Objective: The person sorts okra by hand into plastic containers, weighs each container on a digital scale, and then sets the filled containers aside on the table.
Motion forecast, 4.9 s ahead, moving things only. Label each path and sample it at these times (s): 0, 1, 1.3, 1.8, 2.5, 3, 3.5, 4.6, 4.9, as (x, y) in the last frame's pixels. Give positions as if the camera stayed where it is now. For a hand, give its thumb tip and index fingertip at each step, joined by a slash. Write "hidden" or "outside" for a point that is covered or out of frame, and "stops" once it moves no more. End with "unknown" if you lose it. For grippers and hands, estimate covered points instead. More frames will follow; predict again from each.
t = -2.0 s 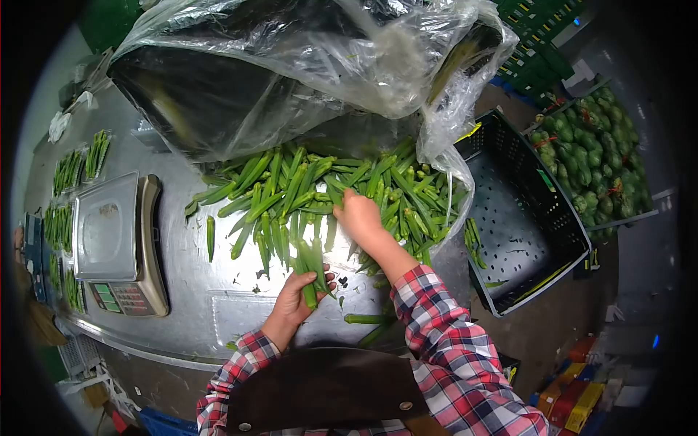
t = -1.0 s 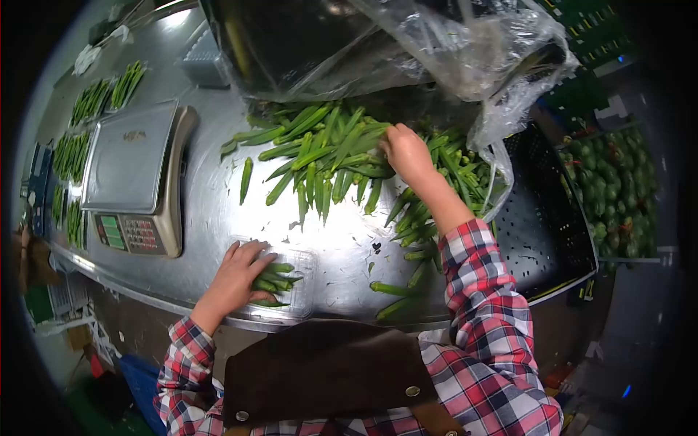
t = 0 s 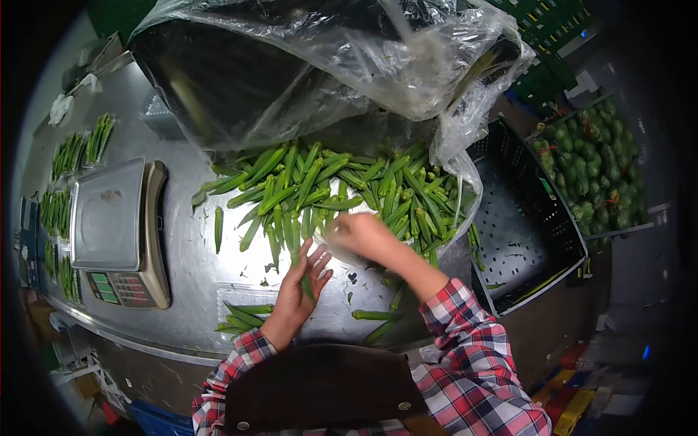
handful of okra pods: (304, 277) (320, 265) (316, 268) (328, 265) (250, 307) (252, 303) (252, 303) (252, 303) hidden
left hand: (304, 255)/(310, 243) (315, 252)/(320, 241) (320, 263)/(322, 248) (330, 260)/(335, 243) (241, 329)/(238, 304) (259, 337)/(257, 318) (256, 336)/(249, 316) (227, 334)/(232, 318) (209, 332)/(207, 316)
right hand: (331, 239)/(336, 227) (360, 236)/(365, 236) (394, 182)/(389, 171) (378, 208)/(380, 199) (336, 275)/(334, 262) (275, 330)/(275, 320) (392, 221)/(389, 214) (292, 309)/(290, 299) (250, 313)/(254, 301)

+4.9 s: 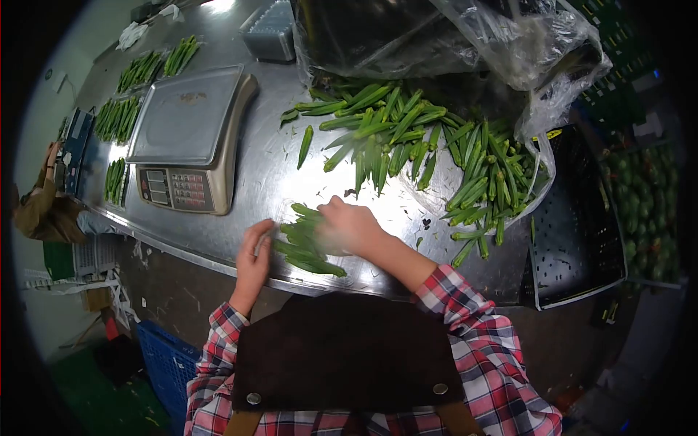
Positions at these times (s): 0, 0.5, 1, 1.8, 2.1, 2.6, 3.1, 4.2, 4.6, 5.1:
clear plastic container: (311, 242) (321, 235) (217, 144) (195, 137) (195, 137) (195, 137) (195, 137) (192, 132) (170, 159) (97, 176)
okra pod: hidden hidden hidden hidden hidden hidden (475, 207) (226, 118) (214, 141) hidden
left hand: (269, 240)/(273, 223) (271, 246)/(271, 220) (166, 172)/(164, 159) (221, 234)/(219, 223) (206, 214)/(200, 198) (179, 169)/(170, 144) (186, 174)/(184, 158) (153, 184)/(159, 176) (146, 188)/(161, 183) (88, 209)/(91, 203)
right hand: (321, 229)/(328, 219) (364, 253)/(370, 249) (252, 142)/(259, 140) (309, 187)/(308, 187) (318, 213)/(315, 214) (367, 211)/(368, 204) (474, 203)/(478, 212) (228, 147)/(237, 141) (216, 173)/(223, 163) (182, 113)/(186, 116)

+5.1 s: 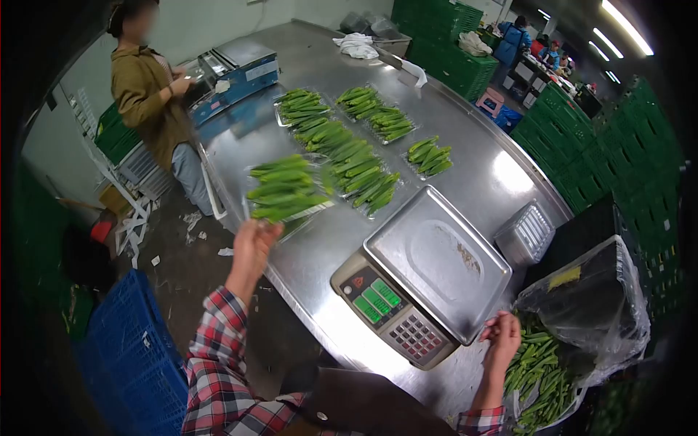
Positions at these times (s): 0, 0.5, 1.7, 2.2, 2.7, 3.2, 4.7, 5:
clear plastic container: (287, 190) (259, 162) hidden hidden hidden hidden hidden hidden
clear plastic container: hidden hidden (437, 406) (460, 397) stops
handful of okra pods: hidden hidden hidden hidden outside outside (469, 419) (472, 415)
left hand: (253, 221)/(262, 219) (241, 177)/(247, 178) (445, 418)/(462, 416) outside/(494, 434) (507, 435)/outside (509, 432)/(509, 431) (458, 428)/(482, 412) (502, 434)/(502, 426)
right hand: (507, 316)/(499, 314) (527, 256)/(530, 246) outside outside/(527, 432) outside outside outside outside

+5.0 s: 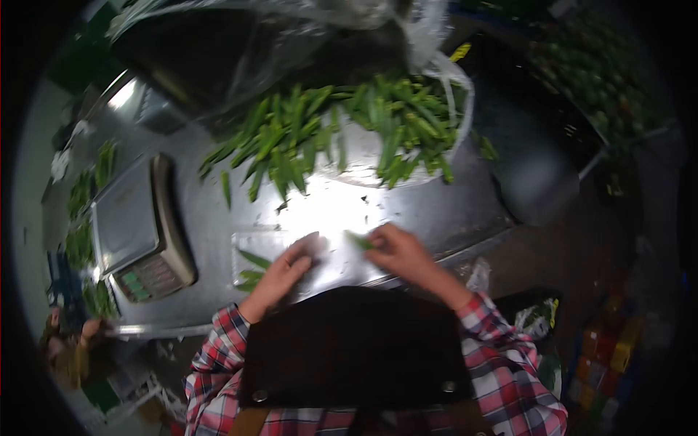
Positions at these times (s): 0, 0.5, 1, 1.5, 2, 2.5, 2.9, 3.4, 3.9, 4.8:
handful of okra pods: (361, 241) (336, 247) (357, 238) (358, 229) (355, 225) (349, 222) (336, 218) (344, 215) (278, 257) (275, 258)
left hand: (310, 257)/(316, 239) (344, 228)/(355, 218) (365, 225)/(371, 213) (363, 218)/(366, 204) (351, 211)/(360, 200) (338, 198)/(359, 198) (330, 203)/(350, 199) (341, 207)/(349, 188) (273, 276)/(274, 240) (260, 263)/(266, 257)
right hand: (368, 255)/(374, 242) (418, 171)/(415, 162) (405, 187)/(399, 176) (386, 187)/(384, 176) (379, 198)/(378, 190) (378, 205)/(359, 193) (386, 159)/(398, 166) (429, 149)/(437, 138) (363, 215)/(367, 202) (386, 193)/(394, 191)

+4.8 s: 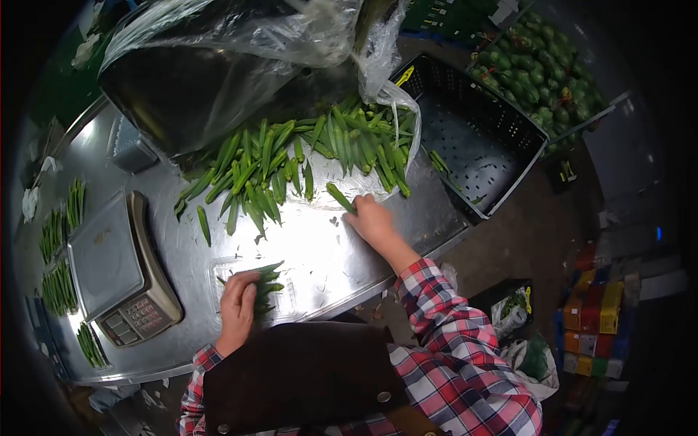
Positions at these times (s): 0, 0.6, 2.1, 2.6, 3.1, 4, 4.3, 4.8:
handful of okra pods: hidden hidden (328, 226) (331, 234) (256, 281) (251, 278) (251, 278) hidden
okra pod: (341, 198) (351, 212) hidden hidden hidden hidden hidden hidden
left hand: (253, 287)/(257, 280) (336, 238)/(346, 236) (335, 217)/(337, 204) (340, 228)/(342, 214) (254, 291)/(244, 260) (236, 279)/(229, 260) (190, 295)/(186, 289) (213, 308)/(209, 306)
right hand: (353, 212)/(360, 209) (368, 232)/(369, 231) (382, 144)/(390, 141) (351, 157)/(366, 153) (328, 192)/(328, 187) (404, 197)/(410, 193) (406, 200)/(411, 201) (278, 281)/(283, 271)

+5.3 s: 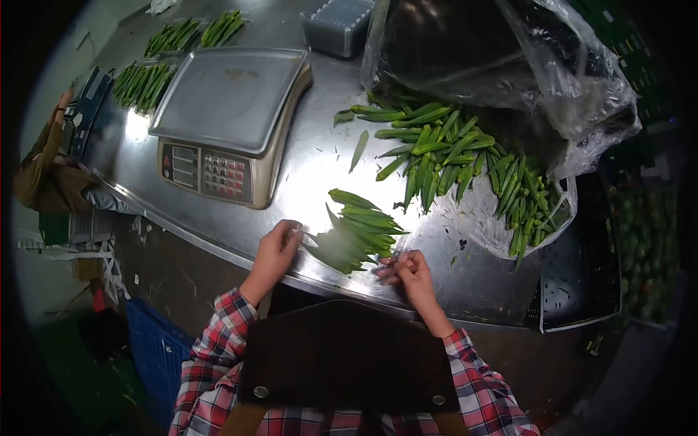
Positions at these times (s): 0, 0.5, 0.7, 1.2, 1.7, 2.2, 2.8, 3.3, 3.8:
clear plastic container: (351, 233) (274, 133) (249, 110) (249, 110) (249, 110) (248, 107) (165, 107) (133, 153) (119, 147)
okra pod: hidden hidden hidden hidden (347, 122) (284, 136) (191, 98) (325, 27) (317, 19)
left hand: (299, 237)/(296, 231) (178, 166)/(193, 164) (205, 214)/(220, 210) (213, 273)/(224, 268) (199, 278)/(204, 272) (202, 92)/(204, 91) (131, 120)/(137, 112) (118, 173)/(119, 170) (107, 161)/(104, 159)
right hand: (396, 262)/(400, 260) (311, 156)/(317, 152) (286, 137)/(297, 135) (429, 155)/(425, 142) (340, 130)/(353, 120) (265, 139)/(279, 144) (179, 108)/(192, 103) (329, 30)/(330, 26) (322, 20)/(319, 16)

